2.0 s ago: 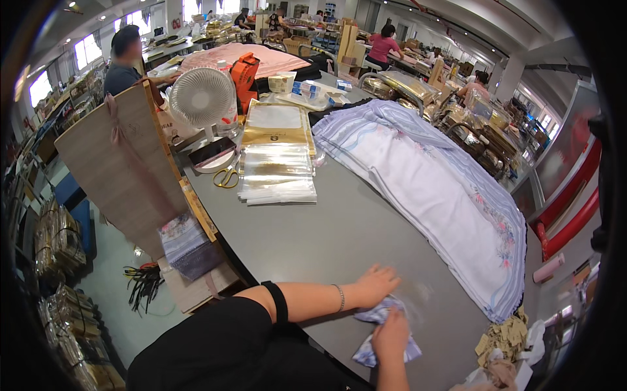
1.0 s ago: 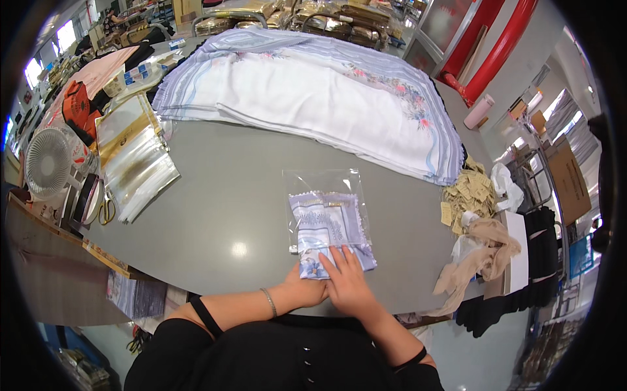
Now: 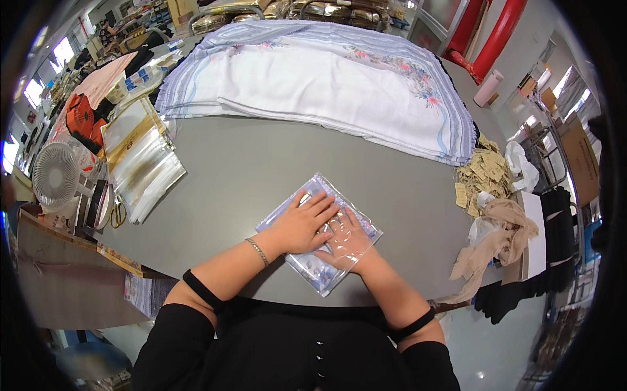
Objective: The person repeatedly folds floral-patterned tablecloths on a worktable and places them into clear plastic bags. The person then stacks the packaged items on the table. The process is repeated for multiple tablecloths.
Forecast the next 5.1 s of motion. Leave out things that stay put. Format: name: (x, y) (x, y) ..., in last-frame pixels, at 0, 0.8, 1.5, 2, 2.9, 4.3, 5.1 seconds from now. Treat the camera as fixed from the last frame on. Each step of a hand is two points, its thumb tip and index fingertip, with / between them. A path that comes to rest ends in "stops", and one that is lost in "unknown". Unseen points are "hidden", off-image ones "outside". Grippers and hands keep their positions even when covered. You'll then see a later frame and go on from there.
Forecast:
lavender floral tablecloth: (319, 233) (309, 223) (309, 222) (308, 222) (216, 301) (131, 287) (131, 287)
clear plastic bag: (319, 233) (309, 223) (309, 222) (308, 222) (216, 301) (131, 287) (131, 287)
lavender floral tablecloth: (321, 80) (321, 80) (321, 80) (321, 80) (321, 80) (321, 80) (310, 86)
left hand: (328, 234)/(333, 205) (337, 252)/(334, 217) (336, 250)/(345, 225) (338, 252)/(346, 225) (198, 308)/(203, 299) (116, 284)/(120, 281) (198, 159)/(206, 159)
right hand: (317, 254)/(319, 227) (329, 261)/(343, 220) (334, 282)/(335, 272) (333, 281)/(331, 278) (248, 275)/(228, 249) (322, 151)/(324, 148) (325, 111)/(327, 112)

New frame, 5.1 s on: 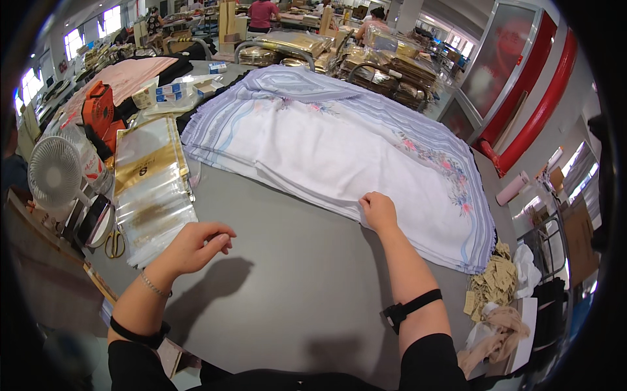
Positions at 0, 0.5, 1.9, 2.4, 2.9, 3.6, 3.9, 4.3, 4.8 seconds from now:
lavender floral tablecloth: (343, 156) (349, 138) (394, 217) (379, 162) (409, 155) (416, 134) (340, 302) (329, 311) (327, 287)
left hand: (226, 237)/(233, 236) (307, 165)/(299, 136) (315, 329)/(329, 313) (115, 110)/(150, 103) unknown
right hand: (362, 201)/(364, 202) (417, 138)/(417, 138) (528, 41)/(521, 49) (592, 162)/(584, 153) unknown

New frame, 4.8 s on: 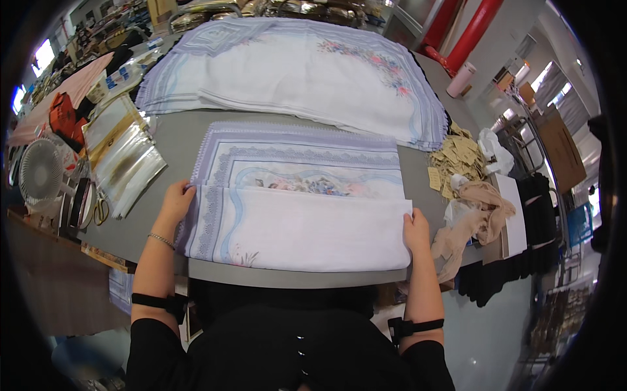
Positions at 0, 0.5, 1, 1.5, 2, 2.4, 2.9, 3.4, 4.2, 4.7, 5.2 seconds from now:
lavender floral tablecloth: (299, 200) (300, 204) (293, 207) (299, 215) (301, 225) (298, 208) (300, 207) (272, 209) (307, 208) (316, 218) (322, 224)
left hand: (194, 189)/(192, 186) (189, 205)/(189, 185) (185, 245)/(183, 219) (181, 266)/(187, 260) (173, 280)/(176, 273) (201, 173)/(197, 174) (205, 194)/(188, 179) (211, 210)/(207, 213) (332, 229)/(330, 200) (286, 256)/(299, 235) (319, 219)/(326, 194)
right hand: (405, 214)/(408, 210) (408, 253)/(409, 234) (415, 258)/(413, 250) (411, 272)/(412, 263) (418, 287)/(419, 277) (405, 189)/(409, 194) (404, 217)/(419, 217) (297, 224)/(305, 198) (339, 216)/(332, 212) (344, 243)/(349, 231) (368, 233)/(370, 218)

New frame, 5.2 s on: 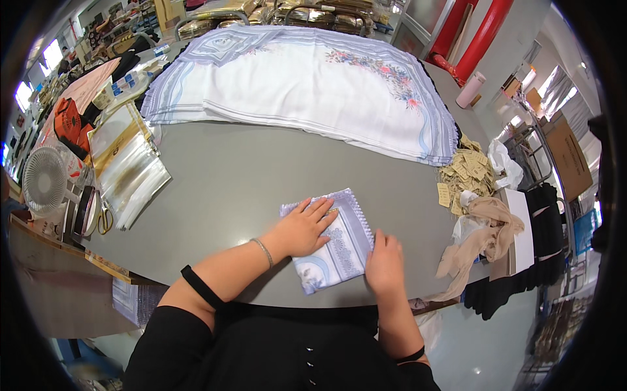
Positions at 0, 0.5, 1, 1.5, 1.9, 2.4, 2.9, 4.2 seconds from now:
lavender floral tablecloth: (328, 241) (348, 250) (366, 243) (359, 237) (341, 232) (326, 242) (320, 257) (327, 230)
clear plastic bag: hidden hidden (143, 184) (146, 182) (256, 207) (276, 202) (307, 208) (316, 207)
left hand: (326, 236)/(334, 211) (322, 260)/(322, 221) (133, 195)/(134, 192) (131, 194)/(132, 192) (285, 246)/(282, 244) (269, 256)/(267, 252) (302, 222)/(308, 203) (336, 289)/(336, 260)
right hand: (375, 251)/(378, 235) (323, 239)/(330, 214) (357, 246)/(359, 218) (350, 242)/(355, 215) (338, 241)/(342, 217) (319, 244)/(320, 220) (318, 258)/(302, 234) (312, 217)/(329, 194)

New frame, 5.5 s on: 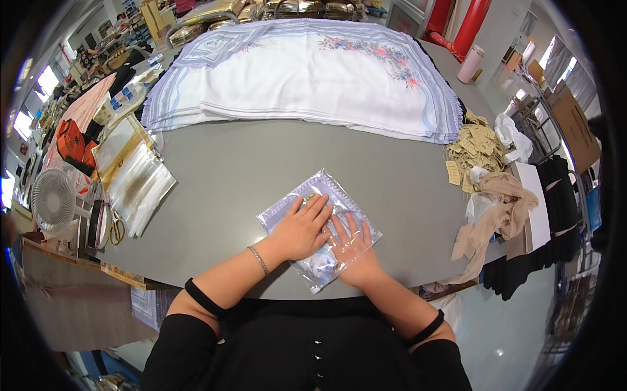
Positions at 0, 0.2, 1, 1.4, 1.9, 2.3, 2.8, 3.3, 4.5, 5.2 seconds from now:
lavender floral tablecloth: (319, 230) (318, 227) (321, 239) (319, 240) (307, 237) (324, 216) (331, 217) (331, 218) (321, 222) (296, 230)
clear plastic bag: (319, 230) (318, 227) (321, 237) (318, 238) (302, 224) (255, 173) (247, 166) stops
left hand: (326, 235)/(328, 206) (318, 229)/(321, 200) (283, 200)/(278, 202) (282, 204)/(279, 205) (267, 188)/(263, 190) (224, 151)/(225, 137) (309, 236)/(318, 214) (312, 229)/(315, 225) (229, 232)/(230, 237) (227, 233)/(228, 240)
right hand: (332, 255)/(326, 231) (334, 261)/(325, 239) (329, 278)/(314, 262) (327, 276)/(311, 260) (324, 273)/(306, 259) (336, 253)/(327, 231) (364, 218)/(374, 210) (368, 226)/(373, 216) (432, 193)/(425, 188) (329, 230)/(327, 215)

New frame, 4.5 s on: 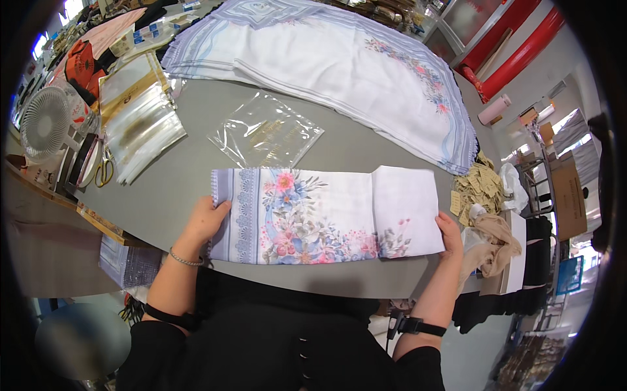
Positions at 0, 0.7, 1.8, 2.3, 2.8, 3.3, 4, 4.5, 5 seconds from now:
lavender floral tablecloth: (325, 215) (300, 217) (345, 212) (345, 238) (353, 239) (358, 240) (347, 241) (357, 235) (342, 210)
clear plastic bag: (266, 134) (266, 134) (266, 134) (266, 134) (266, 134) (264, 133) (352, 179) (352, 190) (343, 192)
left hand: (228, 202)/(225, 207) (226, 202)/(224, 210) (342, 219)/(354, 199) (351, 239)/(362, 217) (336, 249)/(349, 220) (303, 170)/(296, 160) (312, 200)/(319, 183) (343, 266)/(352, 240) (336, 277)/(333, 259)
right hand: (434, 216)/(427, 209) (333, 225)/(334, 209) (375, 220)/(374, 208) (385, 239)/(383, 227) (363, 214)/(363, 195) (344, 239)/(353, 212) (341, 237)/(342, 210) (350, 226)/(364, 202) (337, 254)/(334, 229)

